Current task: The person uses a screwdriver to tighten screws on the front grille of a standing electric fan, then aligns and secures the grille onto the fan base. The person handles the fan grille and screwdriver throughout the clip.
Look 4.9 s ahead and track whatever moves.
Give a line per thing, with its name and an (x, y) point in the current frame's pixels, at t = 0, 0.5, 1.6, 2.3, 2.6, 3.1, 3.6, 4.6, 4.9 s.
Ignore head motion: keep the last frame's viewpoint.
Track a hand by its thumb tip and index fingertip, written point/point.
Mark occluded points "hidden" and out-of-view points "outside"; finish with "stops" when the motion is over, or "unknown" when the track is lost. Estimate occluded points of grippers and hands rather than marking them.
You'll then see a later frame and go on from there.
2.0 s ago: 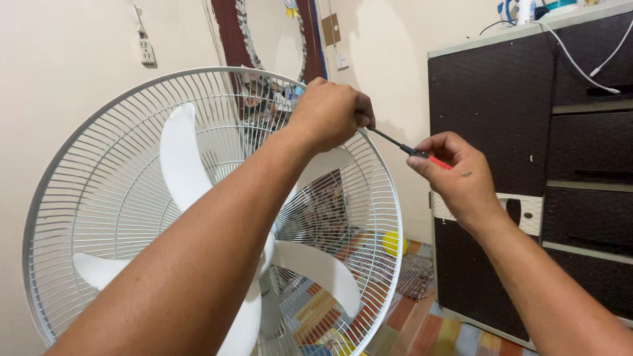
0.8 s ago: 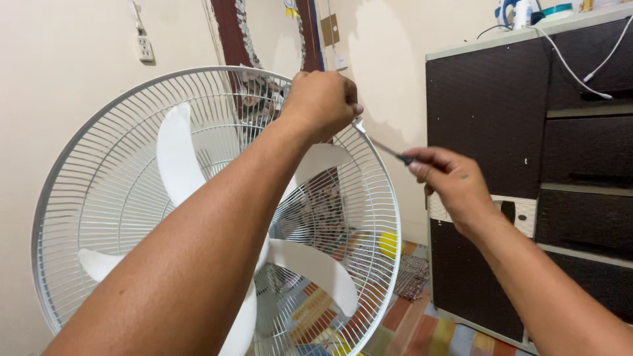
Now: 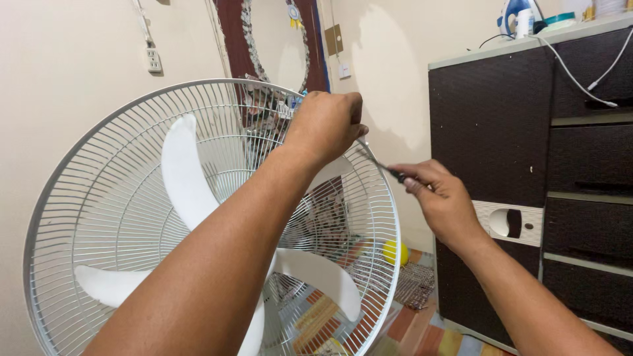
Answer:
red and black screwdriver: (398, 175) (402, 175) (403, 156) (406, 157) (416, 150) (413, 163) (416, 167) (410, 160) (413, 173)
left hand: (363, 131)/(349, 123) (364, 141)/(359, 139) (358, 134)/(365, 138) (353, 131)/(343, 131) (361, 128)/(358, 127) (360, 131)/(359, 132) (360, 134)/(364, 135) (363, 132)/(372, 142) (365, 142)/(374, 151)
right hand: (408, 183)/(392, 172) (410, 182)/(394, 165) (410, 169)/(402, 157) (419, 167)/(413, 158) (426, 155)/(416, 148) (414, 176)/(411, 163) (420, 161)/(410, 162) (411, 166)/(412, 164) (412, 162)/(413, 175)

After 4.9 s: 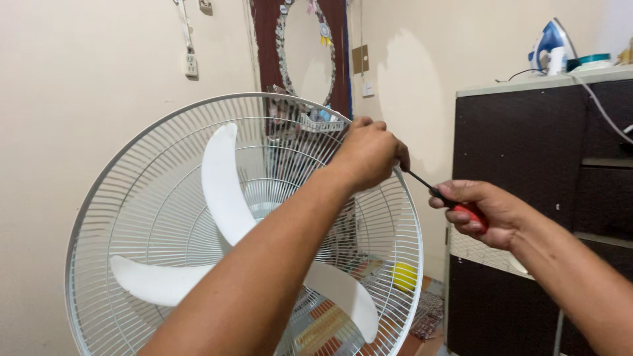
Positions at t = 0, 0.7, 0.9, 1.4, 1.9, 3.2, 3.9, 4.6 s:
red and black screwdriver: (439, 195) (429, 202) (422, 200) (436, 198) (432, 202) (428, 203) (429, 204) (440, 197)
left hand: (393, 159)/(401, 169) (396, 172)/(403, 178) (394, 172)/(400, 179) (395, 176)/(409, 182) (393, 178)/(403, 185) (393, 163)/(382, 168) (393, 162)/(385, 164) (390, 168)/(389, 172)
right hand: (439, 184)/(439, 196) (430, 208)/(422, 196) (428, 205)/(414, 204) (431, 207)/(432, 201) (432, 200)/(414, 204) (444, 200)/(430, 207) (441, 209)/(430, 221) (451, 203)/(441, 212)

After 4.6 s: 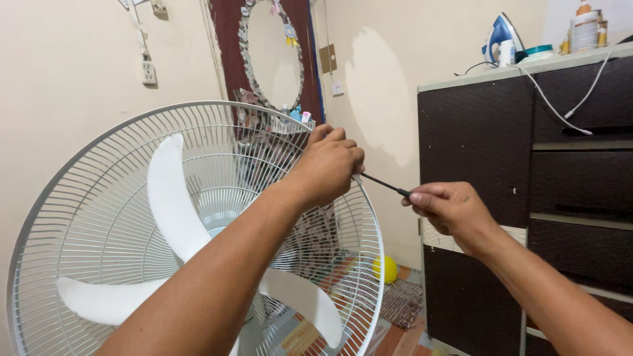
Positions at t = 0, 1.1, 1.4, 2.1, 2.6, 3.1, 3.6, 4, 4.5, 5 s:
red and black screwdriver: (404, 193) (407, 199) (404, 195) (407, 198) (409, 202) (411, 200) (412, 195) (414, 202) (410, 192) (404, 190)
left hand: (352, 167)/(352, 171) (359, 164)/(351, 164) (364, 162)/(356, 161) (362, 173)/(364, 174) (356, 176)/(367, 180) (372, 176)/(363, 166) (367, 173)/(370, 176) (370, 177)/(379, 174) (360, 161)/(347, 156) (350, 155)/(347, 153)
right hand: (413, 198)/(406, 207) (419, 192)/(409, 209) (408, 206)/(404, 202) (415, 198)/(404, 200) (417, 197)/(412, 214) (411, 212)/(412, 203) (420, 202)/(415, 198) (419, 190)/(414, 213) (413, 204)/(411, 193) (413, 199)/(406, 192)

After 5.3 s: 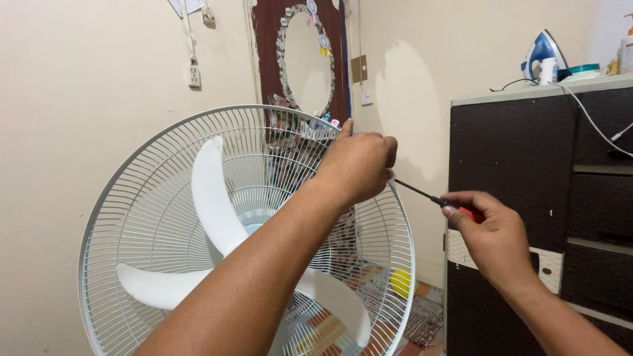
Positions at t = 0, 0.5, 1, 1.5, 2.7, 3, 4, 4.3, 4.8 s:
red and black screwdriver: (440, 202) (436, 208) (440, 209) (441, 205) (447, 215) (442, 210) (436, 214) (432, 223) (436, 212)
left hand: (387, 171)/(387, 165) (399, 183)/(390, 173) (388, 180)/(393, 183) (392, 182)/(393, 181) (393, 189)/(392, 180) (392, 187)/(391, 182) (396, 183)/(395, 182) (393, 183)/(394, 183) (393, 188)/(395, 181)
right hand: (447, 212)/(444, 204) (445, 217)/(439, 211) (448, 219)/(446, 210) (451, 212)/(449, 206) (441, 224)/(453, 215) (446, 216)/(444, 212) (438, 226)/(432, 224) (443, 224)/(433, 230) (445, 223)/(443, 229)

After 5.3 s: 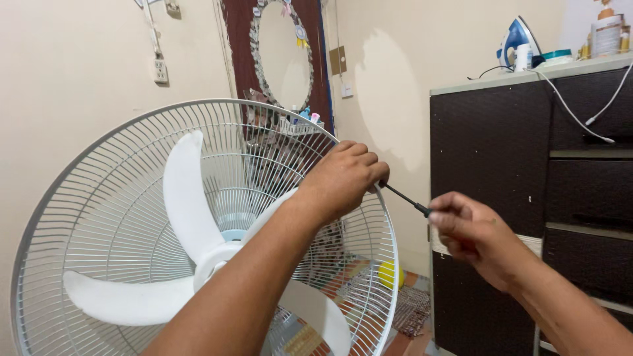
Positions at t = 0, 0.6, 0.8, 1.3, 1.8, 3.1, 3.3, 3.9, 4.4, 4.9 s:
left hand: (371, 183)/(377, 179) (369, 185)/(376, 183) (367, 185)/(376, 183) (372, 184)/(376, 182) (373, 182)/(372, 164) (375, 177)/(372, 180) (374, 176)/(373, 181) (376, 177)/(374, 180) (372, 180)/(380, 186) (379, 181)/(385, 191)
right hand: (433, 209)/(427, 215) (425, 204)/(424, 221) (423, 211)/(420, 218) (418, 205)/(411, 221) (422, 219)/(420, 213) (423, 216)/(422, 208) (423, 215)/(420, 208) (421, 218)/(421, 211) (423, 220)/(428, 210) (436, 202)/(431, 221)

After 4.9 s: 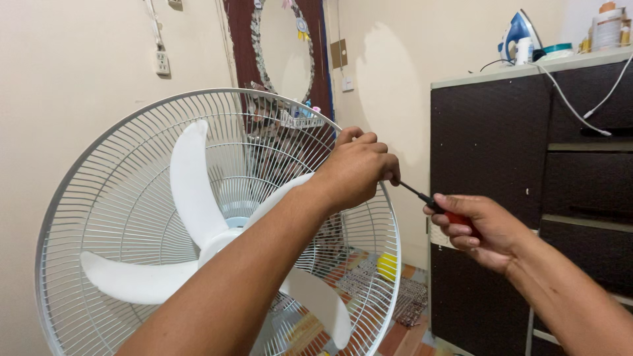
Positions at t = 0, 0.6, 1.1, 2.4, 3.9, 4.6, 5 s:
left hand: (382, 173)/(388, 183) (366, 164)/(367, 155) (367, 158)/(375, 155) (369, 163)/(374, 160) (381, 175)/(386, 171) (383, 182)/(380, 175) (378, 170)/(378, 174)
right hand: (439, 194)/(433, 213) (438, 204)/(434, 199) (443, 194)/(442, 214) (434, 211)/(435, 205) (425, 203)/(416, 198) (429, 216)/(419, 200) (424, 211)/(421, 198)

